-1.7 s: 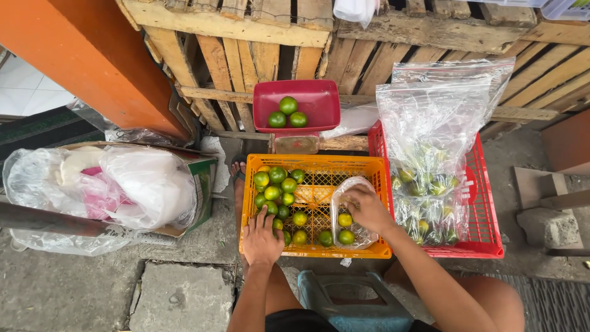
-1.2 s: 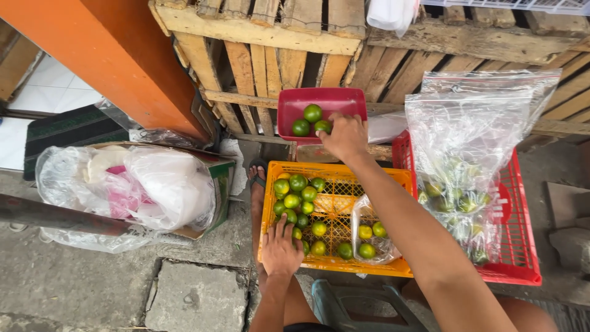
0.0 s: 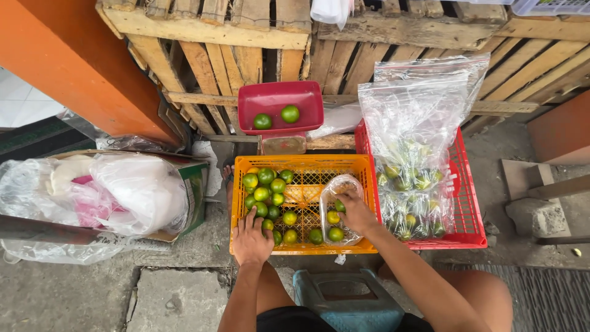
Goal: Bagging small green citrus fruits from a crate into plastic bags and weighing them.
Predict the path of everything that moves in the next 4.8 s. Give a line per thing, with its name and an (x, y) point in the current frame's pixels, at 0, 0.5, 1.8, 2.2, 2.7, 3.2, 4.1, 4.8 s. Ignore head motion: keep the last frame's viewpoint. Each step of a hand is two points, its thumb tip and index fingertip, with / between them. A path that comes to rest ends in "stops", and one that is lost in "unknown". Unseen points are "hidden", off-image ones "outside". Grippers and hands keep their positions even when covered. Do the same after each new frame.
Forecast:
green citrus fruit: (290, 114) (290, 114) (339, 199) hidden hidden hidden hidden hidden
green citrus fruit: (263, 122) (263, 122) (263, 122) (263, 122) (262, 120) (265, 107) (347, 194) (347, 194)
left hand: (265, 230)/(262, 221) (267, 229)/(261, 219) (266, 229)/(262, 220) (267, 229)/(261, 220) (267, 227)/(261, 218) (266, 228)/(260, 219) (262, 229)/(264, 221) (309, 226)/(306, 222)
right hand: (338, 215)/(333, 198) (317, 159)/(314, 158) (341, 207)/(333, 190) (350, 198)/(338, 186) (259, 122)/(267, 105) (256, 111)/(259, 101) (353, 229)/(346, 224) (355, 231)/(352, 230)

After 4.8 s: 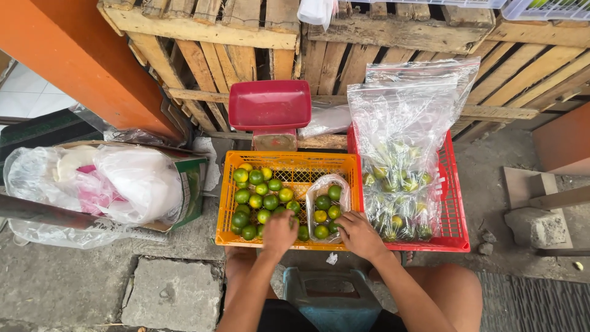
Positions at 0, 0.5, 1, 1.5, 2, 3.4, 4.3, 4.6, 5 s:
clear zip bag with citrus: (328, 207) (332, 206) (318, 209) (317, 213) (327, 213) (322, 218) (320, 230) (319, 228) (317, 219)
left hand: (296, 222)/(294, 217) (317, 226)/(311, 222) (300, 207)/(287, 212) (278, 221)/(273, 216) (303, 216)/(300, 208) (276, 219)/(270, 222) (296, 226)/(291, 225) (296, 221)/(292, 224) (267, 218)/(264, 214)
right hand: (339, 228)/(336, 226) (340, 196)/(337, 187) (332, 193)/(334, 186) (360, 194)/(361, 192) (357, 200)/(354, 193) (370, 212)/(368, 199) (351, 219)/(344, 217) (348, 221)/(347, 221) (370, 214)/(369, 203)

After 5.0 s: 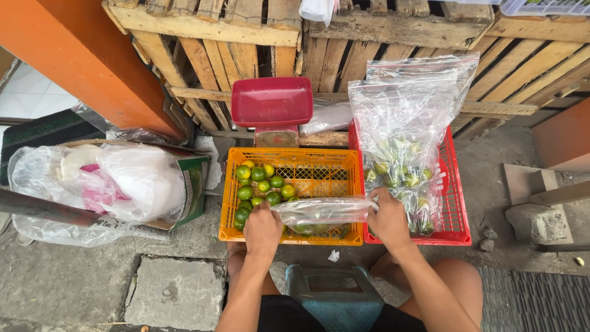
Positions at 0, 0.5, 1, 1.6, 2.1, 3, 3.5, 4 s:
clear zip bag with citrus: (321, 215) (331, 208) (325, 214) (330, 214) (331, 214) (325, 210) (322, 219) (325, 214)
left hand: (271, 214)/(268, 211) (301, 220)/(300, 217) (271, 212)/(267, 205) (272, 211)/(269, 208) (280, 224)/(278, 218) (262, 207)/(263, 204) (256, 208)/(259, 203) (265, 209)/(267, 192)
right hand: (372, 210)/(372, 199) (369, 201)/(363, 197) (391, 204)/(387, 192) (401, 207)/(387, 195) (399, 193)/(394, 186) (388, 205)/(387, 196) (399, 197)/(394, 194) (407, 197)/(393, 182)

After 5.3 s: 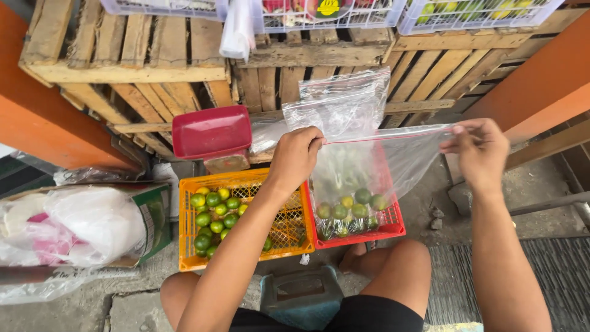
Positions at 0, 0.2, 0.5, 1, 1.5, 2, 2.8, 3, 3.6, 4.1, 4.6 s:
clear zip bag with citrus: (364, 180) (357, 170) (345, 166) (342, 168) (340, 162) (341, 154) (341, 160) (344, 169) stops
left hand: (322, 141)/(321, 146) (319, 126)/(319, 125) (375, 236)/(387, 221) (359, 205)/(362, 188) (352, 199)/(345, 169) (350, 179)/(332, 152) (311, 178)/(312, 163) (270, 217)/(270, 205) (239, 244)/(224, 234) (236, 246)/(227, 235) (236, 247)/(228, 236)
right hand: (455, 125)/(458, 129) (431, 117)/(429, 117) (409, 103)/(407, 105) (361, 204)/(361, 186) (348, 192)/(356, 177) (343, 170)/(349, 155) (346, 171)/(350, 157) (329, 201)/(330, 187) (295, 227)/(296, 216) (295, 225)/(296, 217) (269, 163)/(269, 158)

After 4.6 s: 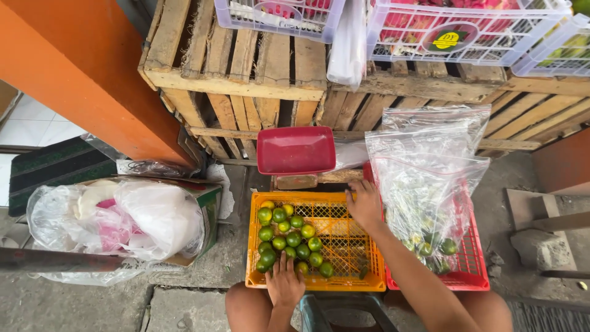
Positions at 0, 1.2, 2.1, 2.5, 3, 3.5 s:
empty clear zip bag: hidden (351, 155) (357, 191) (353, 233) (348, 252) (340, 277)
left hand: (300, 270)/(291, 256) (298, 270)/(291, 255) (302, 268)/(290, 251) (353, 264)/(330, 240) (360, 282)/(359, 285) (337, 281)/(333, 294)
right hand: (349, 190)/(349, 185) (354, 167)/(356, 171) (405, 196)/(400, 197) (400, 242)/(395, 247) (404, 247)/(390, 235) (372, 275)/(365, 269)

